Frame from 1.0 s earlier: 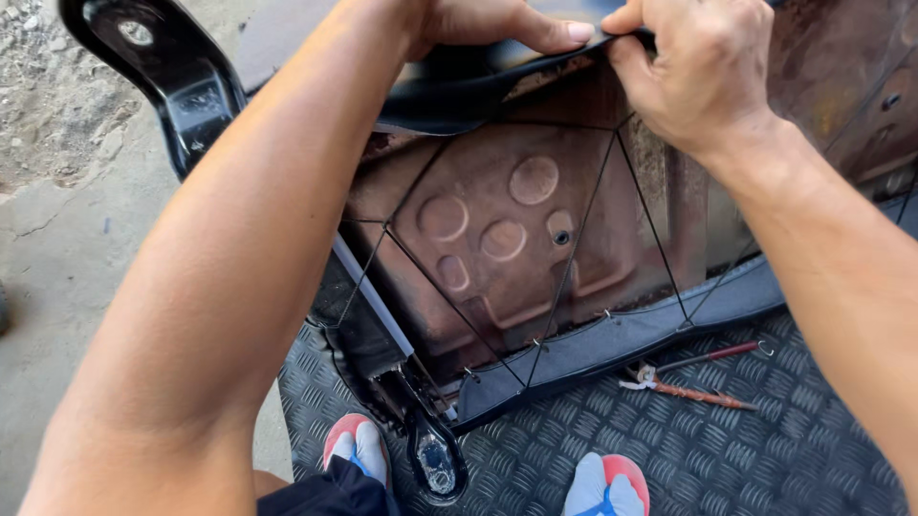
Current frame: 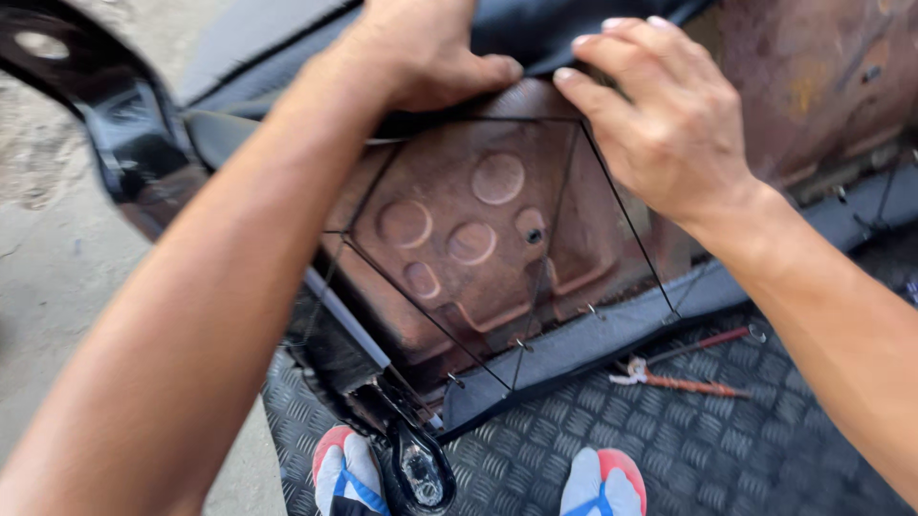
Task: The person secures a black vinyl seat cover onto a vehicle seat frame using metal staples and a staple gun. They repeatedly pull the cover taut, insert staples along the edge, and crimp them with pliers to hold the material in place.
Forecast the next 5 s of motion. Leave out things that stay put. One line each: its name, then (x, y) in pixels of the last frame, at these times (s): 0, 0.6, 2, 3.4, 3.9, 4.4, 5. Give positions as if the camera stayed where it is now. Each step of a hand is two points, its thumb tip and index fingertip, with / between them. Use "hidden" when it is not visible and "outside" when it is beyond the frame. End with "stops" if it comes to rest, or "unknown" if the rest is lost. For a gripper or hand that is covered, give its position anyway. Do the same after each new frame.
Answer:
red-handled hog ring pliers: (670, 370) (670, 370) (589, 140) (619, 146) (604, 110) (579, 111) (626, 111)
black vinyl seat cover: (524, 36) (529, 52) (455, 113) hidden hidden (502, 93) (511, 74)
left hand: (514, 74)/(485, 12) (514, 72)/(452, 58) (527, 73)/(492, 50) unknown
right hand: (599, 109)/(578, 84) (653, 409)/(672, 364) (594, 94)/(599, 130) (578, 83)/(637, 149) (591, 80)/(602, 117) (547, 73)/(585, 99) (601, 125)/(682, 141)

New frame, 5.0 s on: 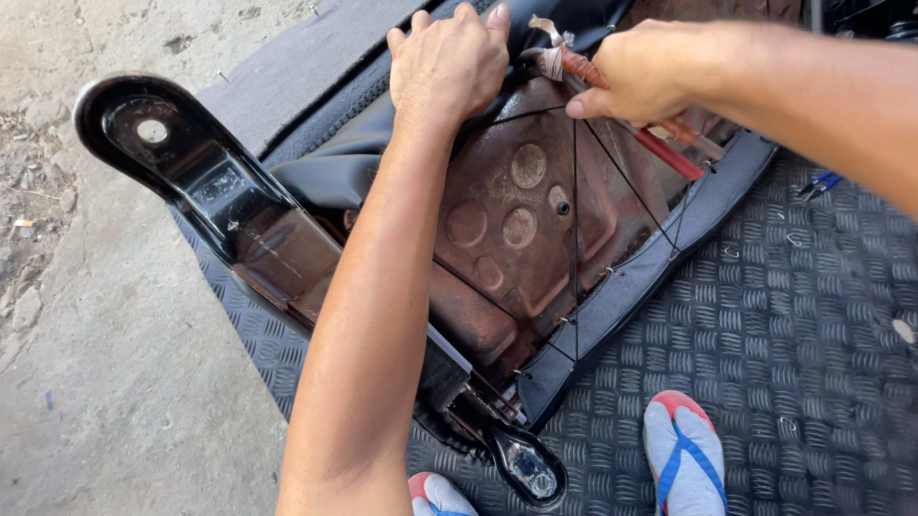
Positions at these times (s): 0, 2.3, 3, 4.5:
red-handled hog ring pliers: (602, 89) (785, 334) (767, 313) (715, 164)
black vinyl seat cover: (488, 95) hidden hidden (511, 24)
small metal hog ring staple: (732, 254) (732, 254) hidden (690, 92)
right hand: (570, 114)/(633, 109) (775, 321)/(778, 348) (768, 302)/(740, 303) (695, 198)/(683, 211)

